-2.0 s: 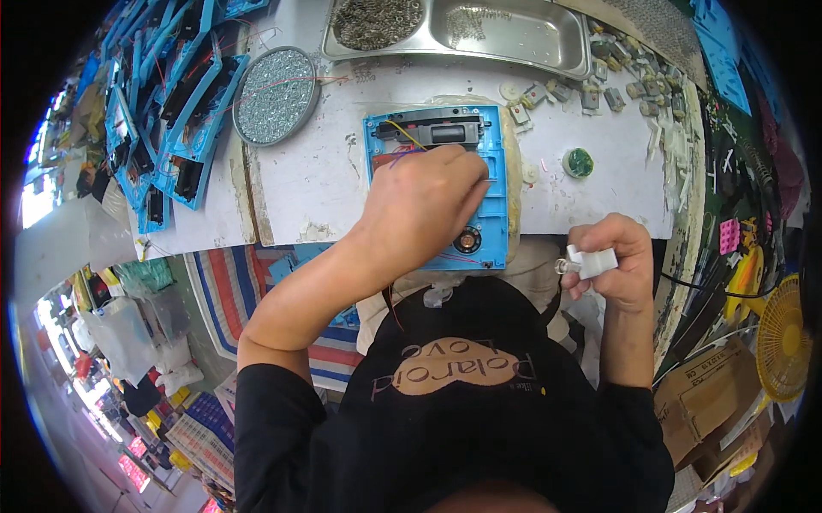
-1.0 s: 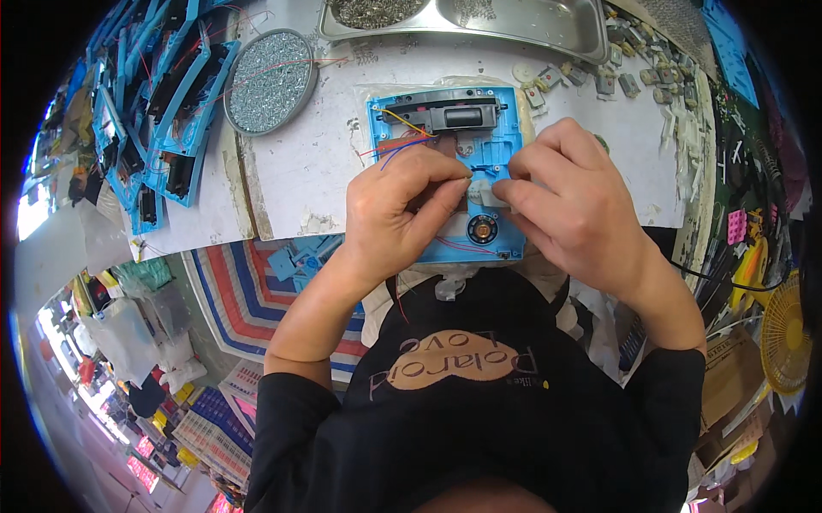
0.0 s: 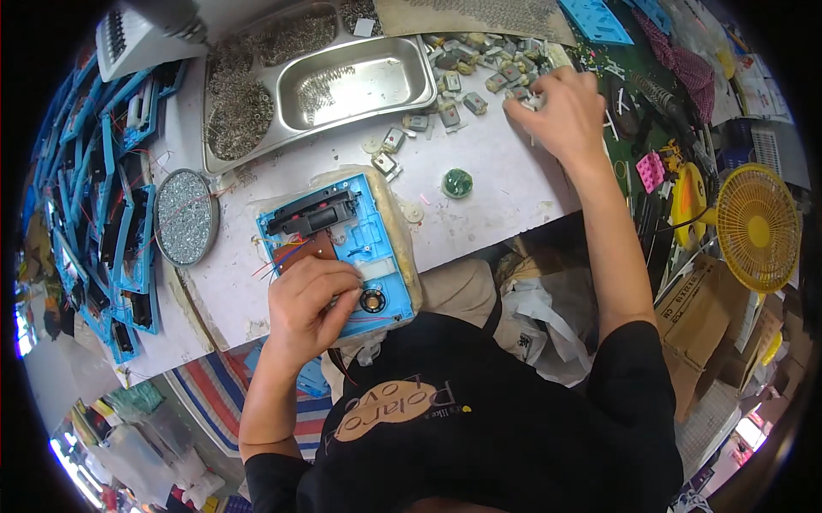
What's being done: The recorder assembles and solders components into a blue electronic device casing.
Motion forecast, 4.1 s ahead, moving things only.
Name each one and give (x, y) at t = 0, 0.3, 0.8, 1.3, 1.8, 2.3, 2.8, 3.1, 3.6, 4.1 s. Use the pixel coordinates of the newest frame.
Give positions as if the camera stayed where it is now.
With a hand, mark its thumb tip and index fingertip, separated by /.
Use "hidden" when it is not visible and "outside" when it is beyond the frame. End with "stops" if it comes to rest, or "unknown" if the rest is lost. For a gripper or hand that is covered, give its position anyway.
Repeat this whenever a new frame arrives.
small silver motor: (529, 101) (452, 150) (475, 237) (531, 191) (477, 171) (475, 167) (413, 261) (419, 260) (413, 284) (403, 286)
left hand: (355, 290)/(354, 282) (402, 251)/(382, 224) (476, 252)/(450, 243) (451, 13)/(444, 14) (505, 21)/(499, 7) (397, 299)/(399, 282) (398, 298)/(376, 264) (399, 296)/(376, 270) (386, 300)/(375, 291) (354, 305)/(332, 296)
right hand: (520, 104)/(540, 89) (458, 165)/(476, 131) (495, 237)/(492, 226) (547, 202)/(546, 193) (486, 189)/(470, 157) (478, 190)/(460, 159) (413, 286)/(386, 244) (419, 287)/(394, 245) (414, 297)/(402, 290) (411, 295)/(390, 292)

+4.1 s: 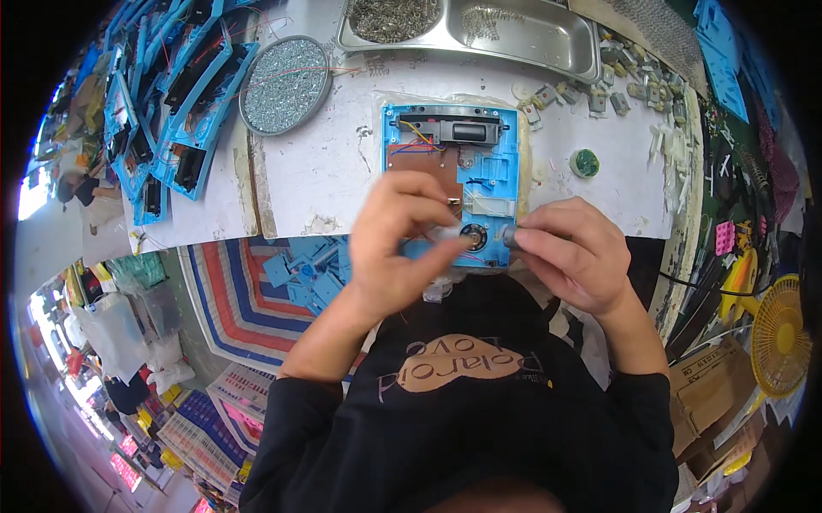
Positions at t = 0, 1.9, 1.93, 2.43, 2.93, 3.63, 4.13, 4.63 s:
small silver motor: (510, 236) (487, 171) (488, 171) (500, 170) stops
black soldering iron: hidden hidden hidden hidden (769, 216) (597, 250) (590, 241) (592, 242)
left hand: (456, 235)/(443, 215) (459, 176)/(472, 144) (468, 172)/(483, 139) (484, 170)/(484, 160) (492, 170)/(491, 163) (481, 175)/(482, 164) stops
right hand: (520, 247)/(518, 233) (491, 170)/(498, 159) (491, 168)/(498, 156) (653, 182)/(658, 177) (771, 215)/(772, 211) (582, 251)/(588, 219) (569, 238)/(575, 208) (576, 243)/(581, 212)

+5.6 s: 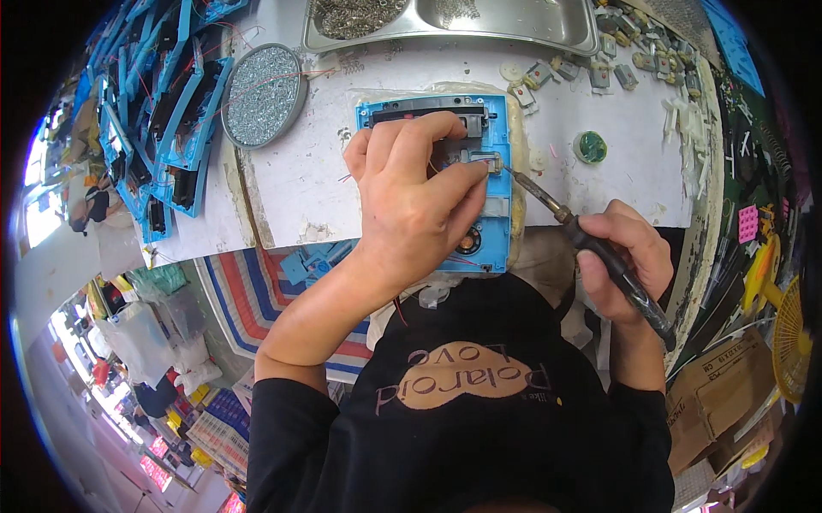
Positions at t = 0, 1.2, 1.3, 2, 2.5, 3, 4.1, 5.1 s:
black soldering iron: (598, 250) (584, 270) (579, 268) (583, 265) (592, 259) (589, 256) (609, 231) (488, 105)
left hand: (469, 185)/(478, 170) (474, 183)/(477, 175) (474, 182)/(477, 174) (474, 182)/(477, 176) (471, 185)/(478, 176) (471, 183)/(478, 174) (371, 179)/(359, 170) (438, 151)/(438, 152)
right hand: (578, 253)/(585, 215) (567, 261)/(569, 241) (562, 259)/(562, 240) (563, 256)/(564, 235) (572, 254)/(580, 224) (570, 254)/(580, 224) (595, 239)/(611, 200) (462, 139)/(440, 59)

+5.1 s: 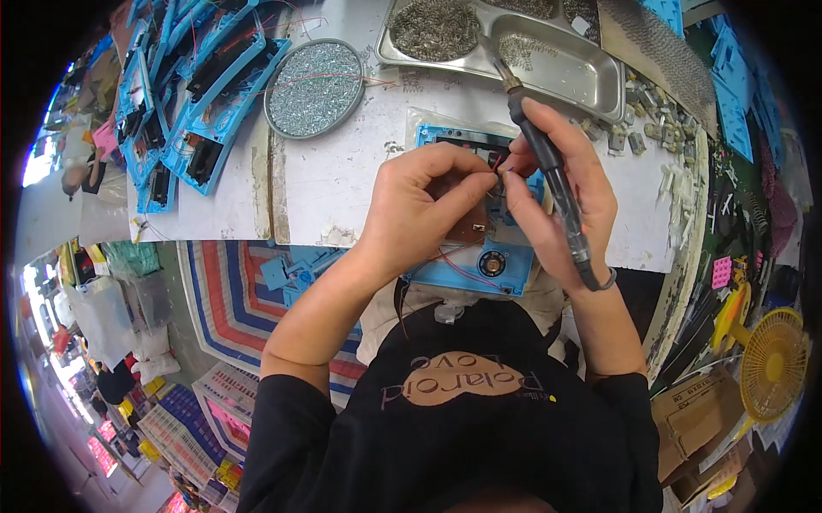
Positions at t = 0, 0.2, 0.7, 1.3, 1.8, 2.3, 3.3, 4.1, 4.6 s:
black soldering iron: (545, 154) (565, 187) (590, 258) (566, 251) (578, 252) (568, 240) (586, 251) (597, 258) (596, 226)
left hand: (487, 182)/(484, 183) (484, 186)/(474, 181) (471, 184)/(461, 181) (470, 182)/(459, 178) (470, 180)/(459, 177) (471, 179)/(461, 175) (471, 178)/(463, 172) (472, 186)/(471, 172) (495, 224)/(497, 215)
right hand: (512, 176)/(520, 108) (531, 205)/(546, 153) (568, 261)/(589, 233) (547, 252)/(561, 230) (562, 253)/(571, 232) (553, 244)/(560, 222) (566, 255)/(577, 227) (584, 265)/(601, 236) (559, 244)/(589, 192)

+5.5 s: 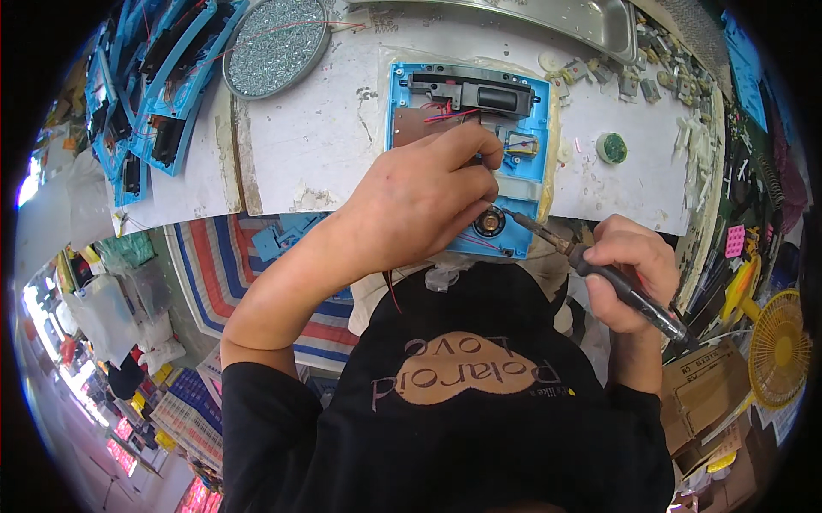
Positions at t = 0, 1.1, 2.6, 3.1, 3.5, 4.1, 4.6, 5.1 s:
black soldering iron: (604, 272) (613, 273) (613, 277) (764, 324) (781, 248) (776, 202) hidden hidden
left hand: (475, 203)/(484, 192) (476, 205)/(485, 195) (477, 212)/(488, 200) (459, 213)/(474, 202) (458, 210)/(473, 197) (456, 210)/(474, 194) (481, 178)/(504, 148) (476, 171)/(502, 147)
right hand: (585, 278)/(591, 251) (596, 277)/(603, 250) (599, 288)/(607, 258) (766, 329)/(771, 320) (782, 232)/(781, 232) (771, 233)/(766, 215) (527, 146)/(555, 152) (533, 144)/(558, 142)

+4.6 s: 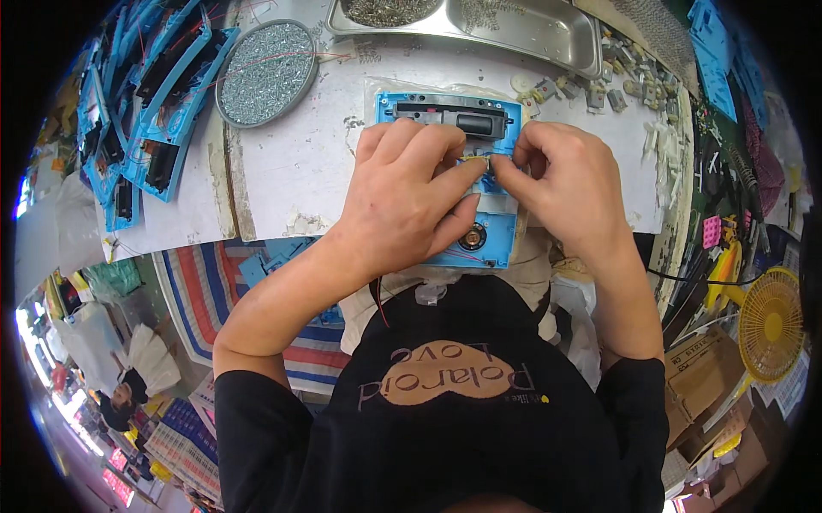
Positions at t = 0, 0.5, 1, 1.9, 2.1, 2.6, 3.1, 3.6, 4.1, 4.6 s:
blue plastic casing cover: hidden hidden hidden (720, 73) (720, 73) (720, 48) (694, 46) (437, 118) (639, 155) (526, 170)
left hand: (461, 197)/(481, 168) (456, 191)/(479, 167) (467, 191)/(495, 171) (461, 200)/(485, 168) (462, 200)/(482, 166) (470, 192)/(463, 187) (442, 139)/(414, 43) (387, 168)/(385, 115) (502, 213)/(512, 155) (459, 215)/(417, 116)
right hand: (502, 164)/(528, 167) (508, 161)/(530, 158) (515, 159)/(534, 151) (508, 163)/(521, 167) (613, 94)/(619, 80) (736, 86)/(736, 71) unknown

